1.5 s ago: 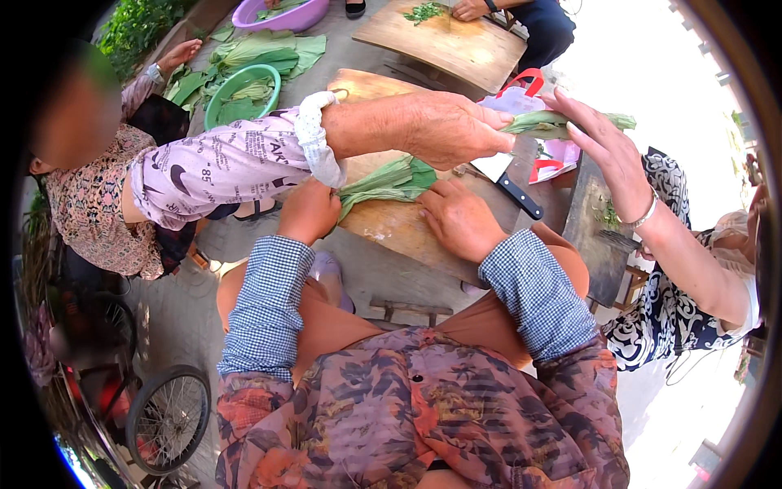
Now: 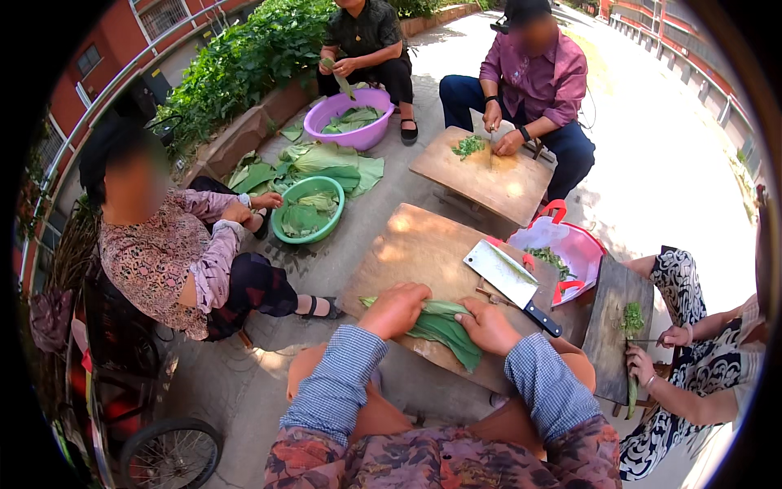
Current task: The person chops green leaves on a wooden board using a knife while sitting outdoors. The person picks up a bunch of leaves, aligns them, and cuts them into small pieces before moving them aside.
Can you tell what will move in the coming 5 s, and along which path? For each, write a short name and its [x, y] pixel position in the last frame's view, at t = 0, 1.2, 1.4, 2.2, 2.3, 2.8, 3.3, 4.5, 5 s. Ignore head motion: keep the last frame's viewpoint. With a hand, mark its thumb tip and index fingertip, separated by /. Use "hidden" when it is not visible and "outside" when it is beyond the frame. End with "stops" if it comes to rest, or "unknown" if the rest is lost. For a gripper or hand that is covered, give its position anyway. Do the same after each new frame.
left hand: [421, 304]/[426, 298] [426, 338]/[431, 328] [427, 341]/[432, 335] [435, 336]/[439, 326] [431, 340]/[437, 330] [431, 335]/[433, 331] [432, 336]/[431, 331] [433, 346]/[434, 341] [431, 344]/[431, 343]
right hand: [458, 318]/[455, 309] [467, 323]/[466, 315] [465, 325]/[461, 316] [452, 343]/[456, 335] [453, 343]/[456, 335] [451, 344]/[451, 336] [452, 350]/[451, 343] stops

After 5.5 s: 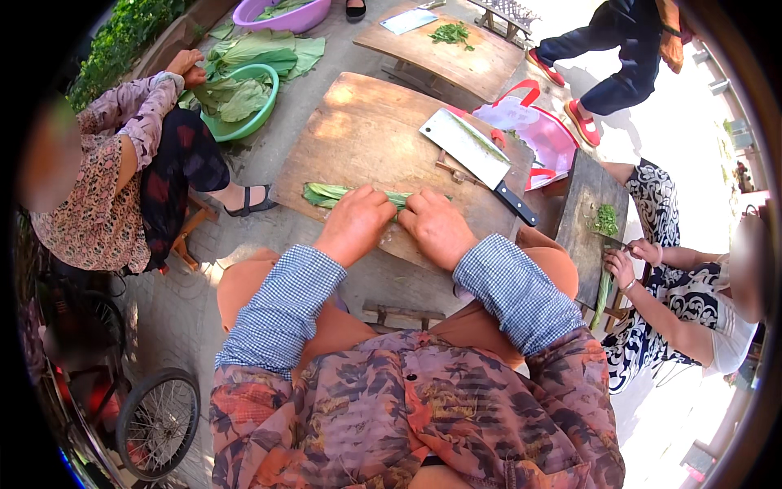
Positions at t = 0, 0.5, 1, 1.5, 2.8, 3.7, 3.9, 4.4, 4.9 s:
left hand: [382, 220]/[386, 217] [384, 205]/[388, 205] [379, 210]/[386, 206] [376, 204]/[381, 203] [374, 213]/[379, 209] [391, 214]/[394, 208] [392, 210]/[395, 209] [397, 208]/[403, 201] [392, 210]/[396, 203]
right hand: [409, 225]/[408, 222] [411, 216]/[405, 211] [409, 210]/[407, 203] [412, 210]/[410, 205] [406, 226]/[401, 217] [417, 211]/[416, 207] [423, 216]/[419, 211] [422, 207]/[417, 204] [416, 214]/[411, 208]

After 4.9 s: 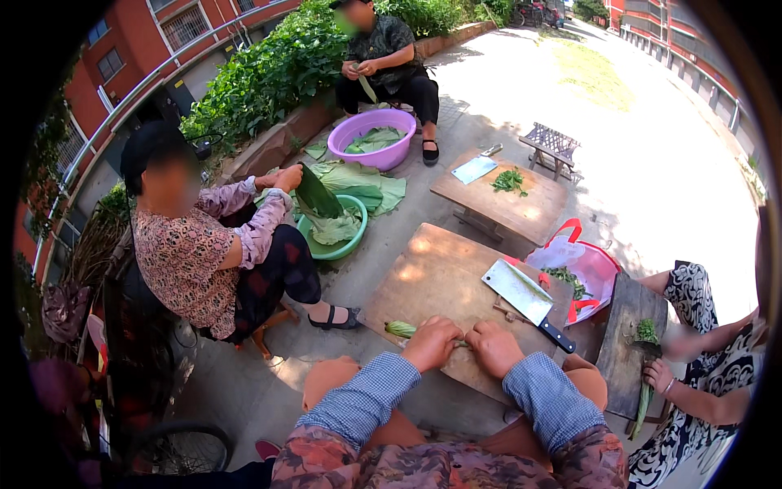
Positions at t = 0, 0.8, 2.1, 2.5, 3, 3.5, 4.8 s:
bunch of green leaves: [457, 341] [458, 338] [432, 329] [443, 332] [453, 335] [454, 338] [431, 335]
cleaver with black handle: [525, 300] [525, 300] [525, 300] [525, 300] [525, 300] [525, 300] [511, 332]
left hand: [455, 343]/[458, 338] [456, 342]/[459, 333] [399, 331]/[402, 320] [440, 342]/[445, 323] [454, 339]/[455, 331] [462, 341]/[466, 333] [465, 339]/[468, 332]
right hand: [474, 347]/[470, 342] [473, 343]/[471, 335] [471, 336]/[470, 330] [472, 337]/[473, 332] [477, 340]/[473, 330] [491, 338]/[488, 327] [521, 374]/[523, 359]

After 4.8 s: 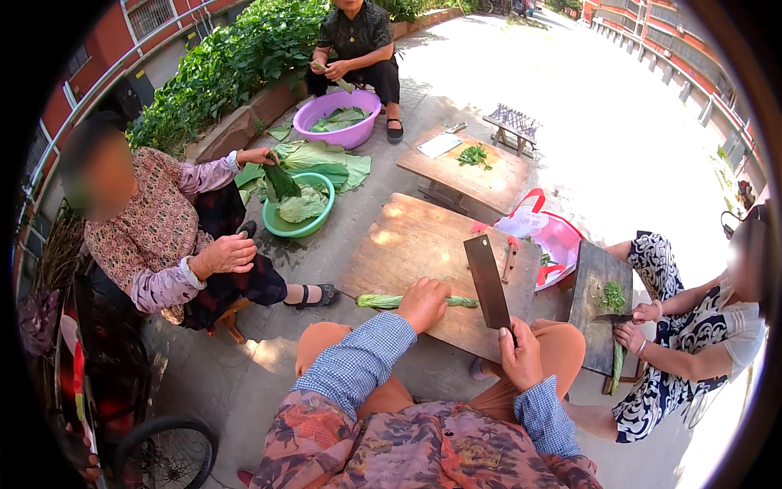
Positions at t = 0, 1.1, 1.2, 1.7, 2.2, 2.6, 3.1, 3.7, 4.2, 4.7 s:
cleaver with black handle: [490, 291] [489, 307] [489, 308] [488, 309] [488, 310] [489, 308] [479, 317] [473, 321] [470, 321] [469, 316]
right hand: [503, 330]/[504, 316] [502, 344]/[509, 310] [503, 346]/[508, 313] [501, 346]/[508, 313] [501, 348]/[508, 314] [501, 347]/[510, 313] [492, 360]/[499, 325] [487, 364]/[493, 330] [485, 365]/[488, 328] [485, 364]/[484, 326]

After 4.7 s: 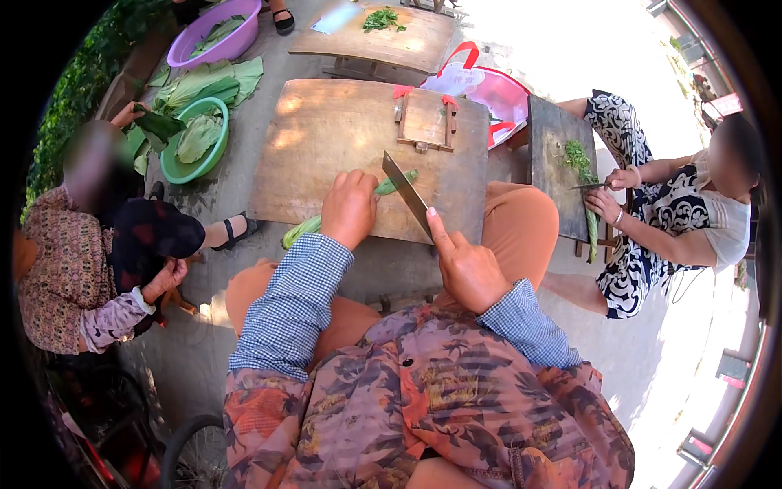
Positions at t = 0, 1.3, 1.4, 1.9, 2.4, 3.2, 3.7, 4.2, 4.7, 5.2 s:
bunch of green leaves: [342, 210] [359, 197] [359, 198] [386, 190] [391, 188] [383, 190] [379, 183] [382, 183] [396, 184] [396, 186]
cleaver with black handle: [413, 200] [451, 181] [444, 187] [418, 191] [421, 199] [372, 145] [387, 169] [389, 168] [419, 162] [400, 171]
left hand: [374, 197]/[374, 187] [396, 186]/[396, 177] [395, 186]/[395, 178] [388, 194]/[385, 184] [388, 195]/[389, 189] [383, 193]/[385, 189] [374, 191]/[375, 185] [378, 189]/[378, 185] [387, 191]/[386, 185] [390, 195]/[389, 188]
right hand: [447, 256]/[435, 211] [473, 232]/[476, 189] [466, 236]/[465, 193] [459, 250]/[442, 208] [466, 256]/[447, 211] [415, 195]/[393, 154] [424, 221]/[402, 184] [422, 215]/[401, 177] [444, 210]/[433, 164] [452, 229]/[424, 186]

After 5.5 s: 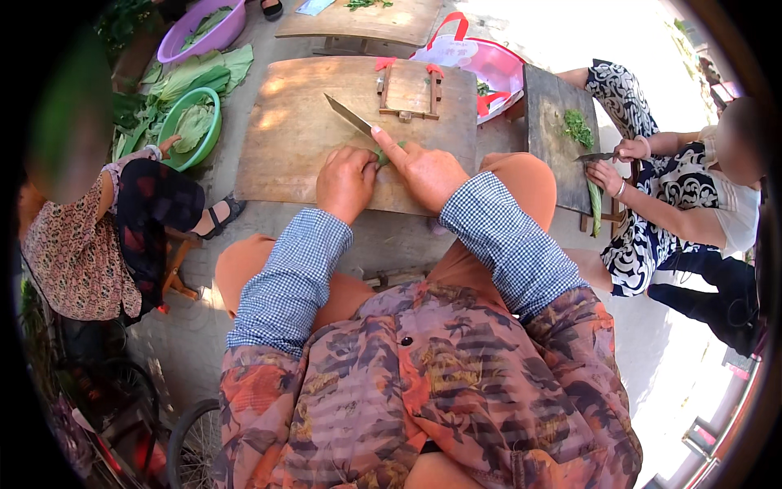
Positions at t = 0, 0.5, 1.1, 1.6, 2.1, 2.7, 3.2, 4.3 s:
bunch of green leaves: [378, 160] [378, 157] [377, 160] [347, 168] [366, 158] [374, 155] [370, 157] [378, 163]
cleaver with black handle: [356, 120] [402, 153] [396, 164] [332, 120] [372, 154] [364, 142] [369, 139] [390, 157]
right hand: [411, 174]/[380, 128] [449, 202]/[421, 154] [460, 221]/[423, 177] [366, 163]/[344, 125] [410, 199]/[384, 161] [406, 185]/[378, 150] [417, 184]/[389, 144] [446, 209]/[413, 162]

